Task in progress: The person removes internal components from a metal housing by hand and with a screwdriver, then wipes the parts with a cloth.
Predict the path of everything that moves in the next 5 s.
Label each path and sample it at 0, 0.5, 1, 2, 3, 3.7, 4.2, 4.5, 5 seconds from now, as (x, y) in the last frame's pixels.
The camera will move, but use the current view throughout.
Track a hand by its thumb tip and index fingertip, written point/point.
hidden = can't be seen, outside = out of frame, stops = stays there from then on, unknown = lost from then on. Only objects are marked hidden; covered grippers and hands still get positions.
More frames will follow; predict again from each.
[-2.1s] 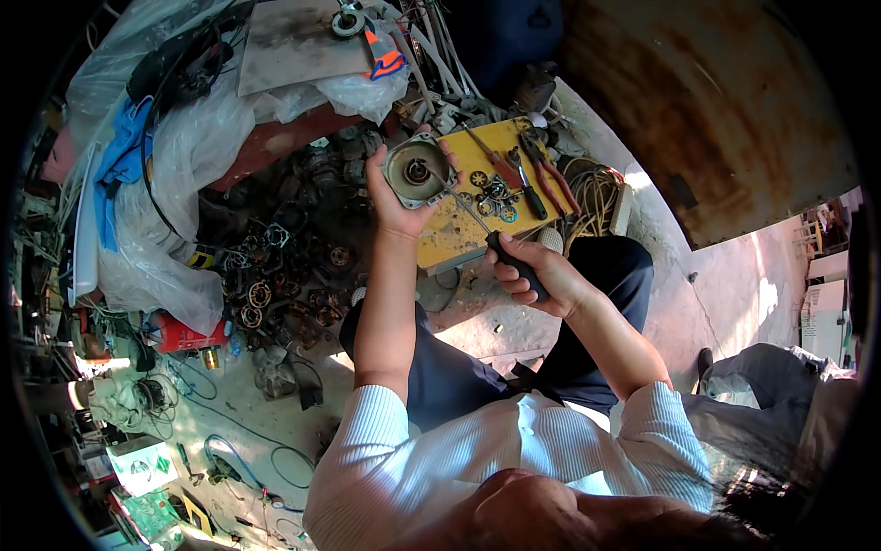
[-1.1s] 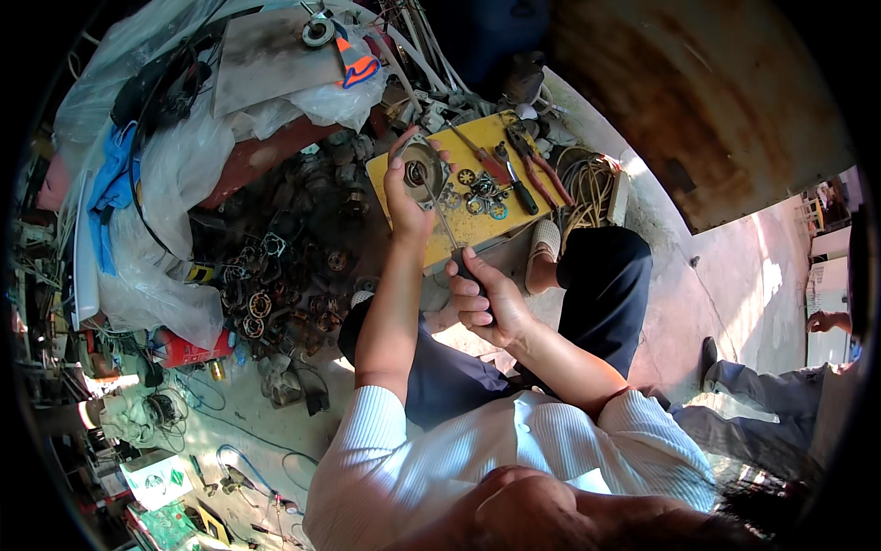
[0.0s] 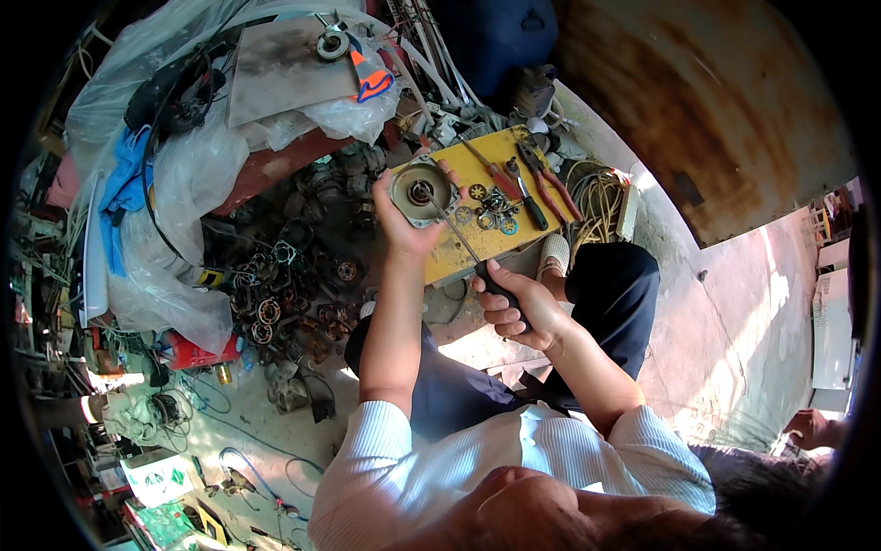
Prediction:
square metal housing with round recess: (420, 191) (420, 195) (420, 189) (436, 193) (431, 195) (438, 196) (444, 199) (444, 202) (417, 195)
black-handled screwdriver: (479, 266) (472, 267) (464, 271) (475, 260) (483, 261) (476, 269) (483, 267) (494, 256) (501, 244)
left hand: (383, 172)/(425, 151) (379, 175)/(423, 149) (379, 178)/(420, 144) (410, 178)/(432, 155) (406, 179)/(435, 151) (408, 175)/(443, 153) (420, 174)/(453, 162) (427, 174)/(441, 166) (382, 169)/(425, 161)
right hand: (494, 260)/(483, 288) (486, 261)/(473, 287) (477, 266)/(459, 290) (477, 263)/(476, 290) (503, 261)/(478, 274) (490, 267)/(487, 289) (487, 262)/(487, 295) (489, 272)/(503, 278) (509, 247)/(501, 269)

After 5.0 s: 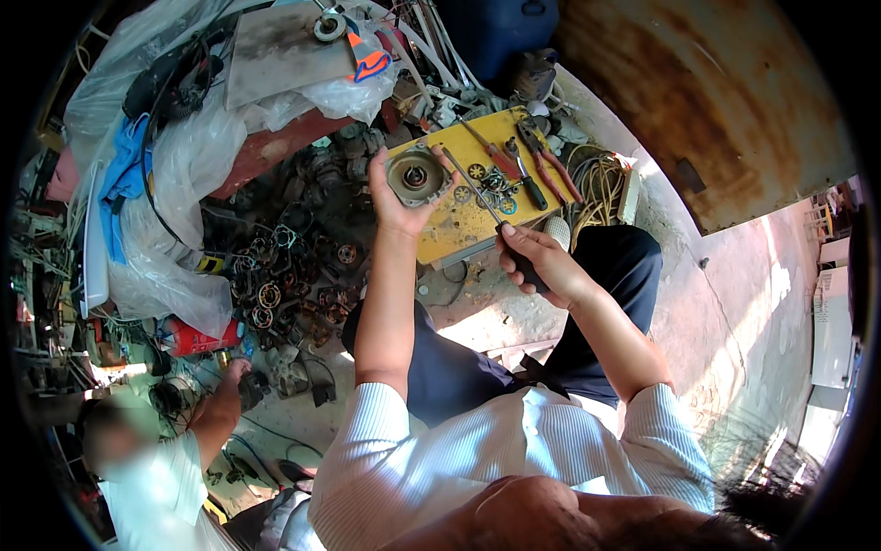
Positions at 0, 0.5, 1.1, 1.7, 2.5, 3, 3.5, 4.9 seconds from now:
square metal housing with round recess: (416, 175) (421, 175) (428, 171) (422, 176) (409, 177) (408, 177) (426, 178) (452, 190)
black-handled screwdriver: (500, 223) (483, 242) (471, 236) (467, 237) (455, 246) (451, 248) (474, 213) (539, 236)
left hand: (380, 149)/(423, 141) (383, 151)/(431, 134) (406, 153)/(420, 137) (393, 160)/(406, 140) (375, 172)/(397, 135) (373, 168)/(394, 139) (396, 159)/(417, 138) (426, 152)/(468, 154)
right hand: (507, 225)/(499, 248) (495, 238)/(486, 266) (468, 247)/(469, 269) (464, 251)/(481, 254) (454, 266)/(462, 245) (451, 264)/(443, 259) (479, 232)/(482, 208) (551, 250)/(548, 233)

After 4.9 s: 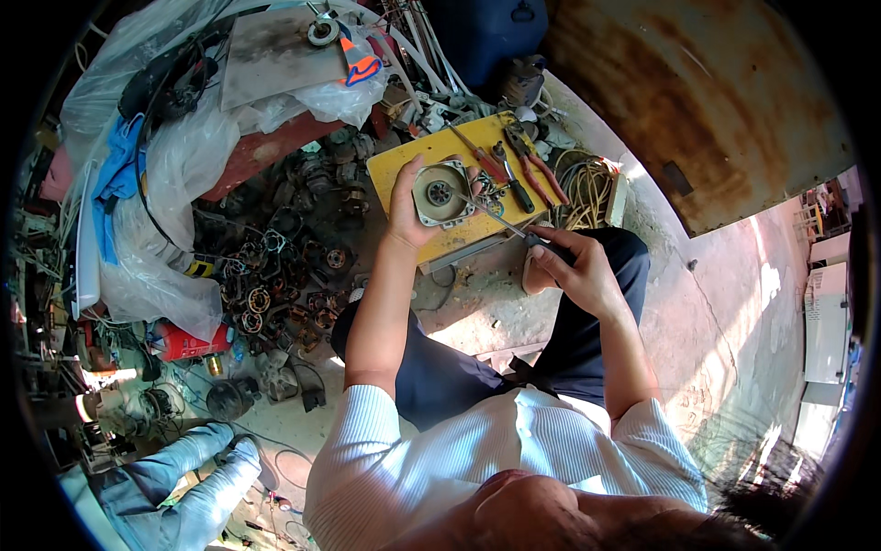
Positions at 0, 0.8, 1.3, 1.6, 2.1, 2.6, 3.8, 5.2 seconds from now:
black-handled screwdriver: (526, 237) (516, 241) (488, 250) (499, 245) (519, 226) (515, 236) (502, 214) (512, 223)
small spoked metal disc: (438, 193) (438, 193) (433, 188) (432, 186) (485, 224) stops
shiny metal ring: hidden hidden hidden hidden hidden (439, 191) (437, 195) (473, 208)
left hand: (415, 155)/(456, 157) (430, 165)/(458, 158) (411, 160)/(440, 151) (410, 154)/(442, 151) (419, 154)/(439, 163) (412, 152)/(459, 158) (405, 154)/(452, 163) (414, 147)/(450, 153)
right hand: (538, 251)/(535, 234) (525, 254)/(519, 244) (500, 253)/(483, 253) (517, 248)/(494, 251) (529, 228)/(520, 244) (526, 252)/(516, 232) (522, 232)/(506, 213) (525, 239)/(516, 211)

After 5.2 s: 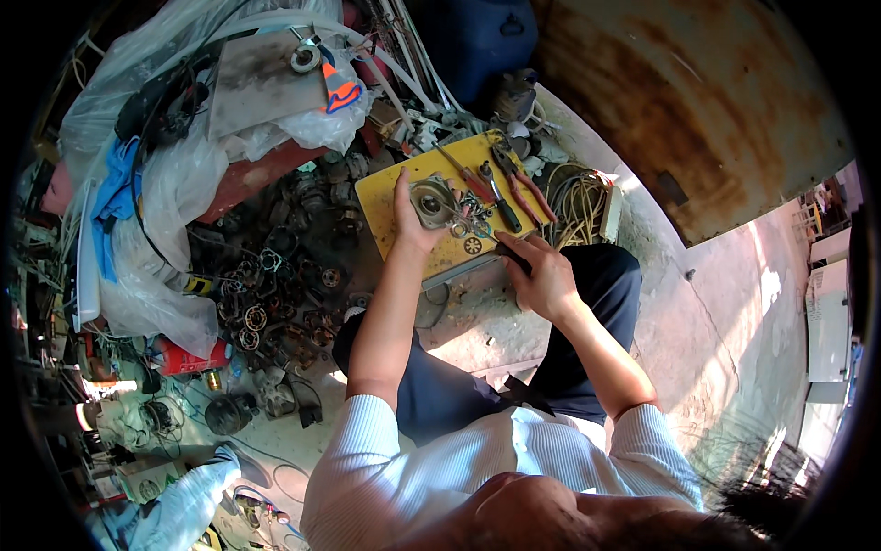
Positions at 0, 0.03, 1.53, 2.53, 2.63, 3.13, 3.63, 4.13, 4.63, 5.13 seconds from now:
square metal housing with round recess: (432, 202) (432, 202) (442, 207) (441, 195) (442, 197) (445, 230) (416, 222) (410, 224) (423, 236) (423, 237)
black-handled screwdriver: (497, 244) (497, 245) (496, 246) (517, 243) (515, 245) (510, 249) (491, 231) (490, 245) stops
left hand: (401, 168)/(437, 173) (401, 168)/(436, 174) (427, 163)/(454, 180) (415, 158)/(445, 167) (418, 159)/(451, 168) (436, 190)/(464, 201) (394, 182)/(438, 190) (387, 184)/(435, 191) (405, 189)/(448, 205) (406, 193)/(447, 209)
right hand: (510, 259)/(501, 231) (511, 262)/(500, 234) (516, 265)/(499, 244) (524, 260)/(527, 238) (526, 262)/(526, 240) (531, 263)/(520, 244) (510, 238)/(496, 224) (499, 243)/(489, 247) (518, 251)/(505, 235) (509, 256)/(497, 245)

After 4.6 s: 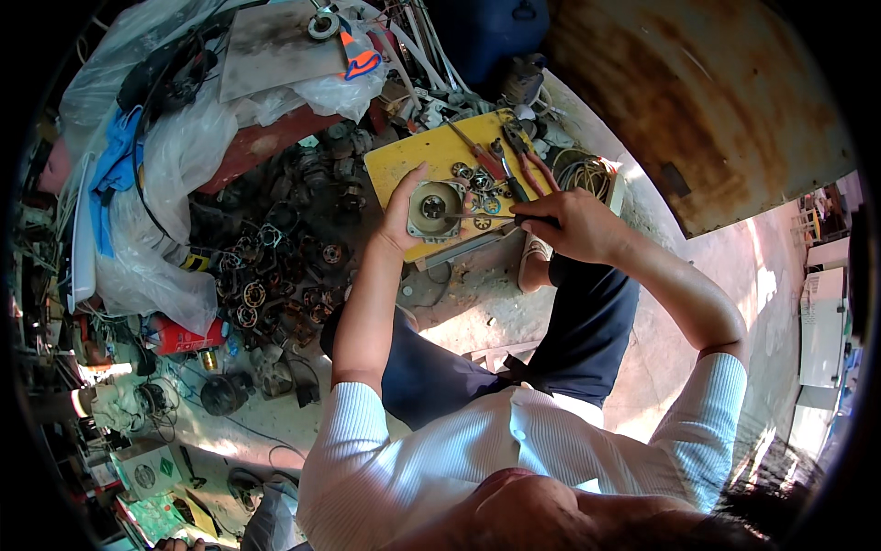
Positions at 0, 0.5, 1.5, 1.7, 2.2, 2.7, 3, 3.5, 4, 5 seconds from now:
square metal housing with round recess: (434, 209) (433, 211) (413, 188) (415, 190) (412, 186) (407, 188) (406, 189) (415, 188) (417, 187) (426, 193)
black-handled screwdriver: (513, 218) (507, 222) (477, 226) (487, 224) (470, 229) (468, 232) (474, 237) (478, 231) (476, 225) (492, 231)
left hand: (418, 161)/(460, 179) (418, 166)/(459, 184) (383, 156)/(424, 155) (387, 154)/(430, 155) (383, 156)/(425, 152) (373, 159)/(415, 152) (374, 157)/(417, 152) (383, 157)/(428, 152) (388, 160)/(422, 152) (410, 165)/(437, 157)
right hand: (531, 226)/(519, 211) (521, 232)/(509, 221) (488, 235)/(474, 216) (505, 239)/(484, 215) (481, 246)/(467, 226) (474, 247)/(463, 227) (485, 254)/(470, 227) (491, 251)/(476, 222) (491, 247)/(478, 217) (514, 253)/(497, 225)

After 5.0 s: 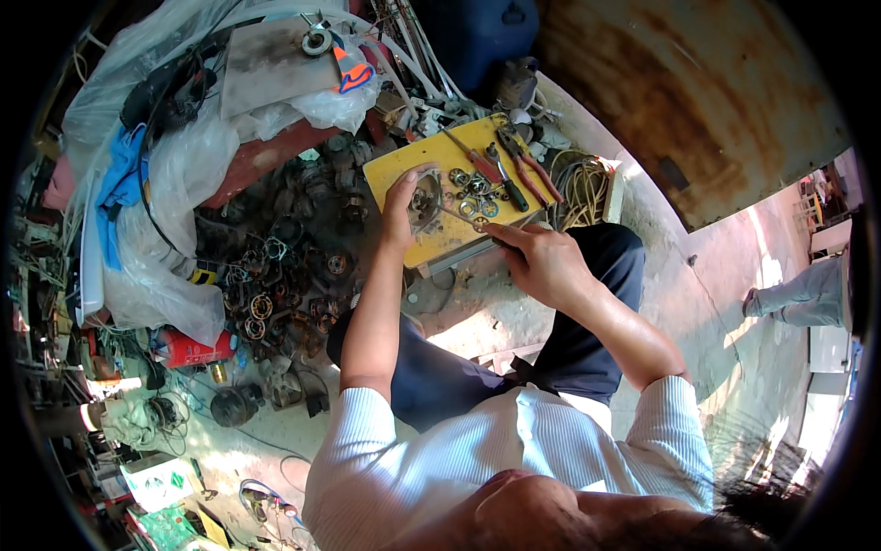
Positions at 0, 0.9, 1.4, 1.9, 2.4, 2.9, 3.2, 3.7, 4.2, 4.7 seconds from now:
square metal housing with round recess: (424, 200) (467, 274) (484, 306) (460, 302) (470, 304) (458, 299) (454, 301) (457, 299) (474, 300) (486, 299)
black-handled screwdriver: (489, 233) (575, 277) (557, 305) (540, 325) (533, 323) (530, 327) (535, 322) (536, 323) (545, 319) (553, 317)
left hand: (407, 172)/(434, 164) (496, 320)/(504, 289) (495, 314)/(492, 275) (426, 275)/(463, 269) (456, 279)/(468, 271) (432, 281)/(459, 265) (420, 281)/(455, 265) (423, 279)/(458, 262) (453, 280)/(469, 267) (466, 276)/(486, 268)
right hand: (512, 253)/(493, 226) (580, 301)/(582, 271) (561, 321)/(565, 297) (556, 340)/(546, 316) (556, 336)/(539, 317) (550, 340)/(534, 317) (555, 333)/(539, 313) (557, 335)/(542, 314) (564, 330)/(551, 311) (571, 327)/(558, 309)

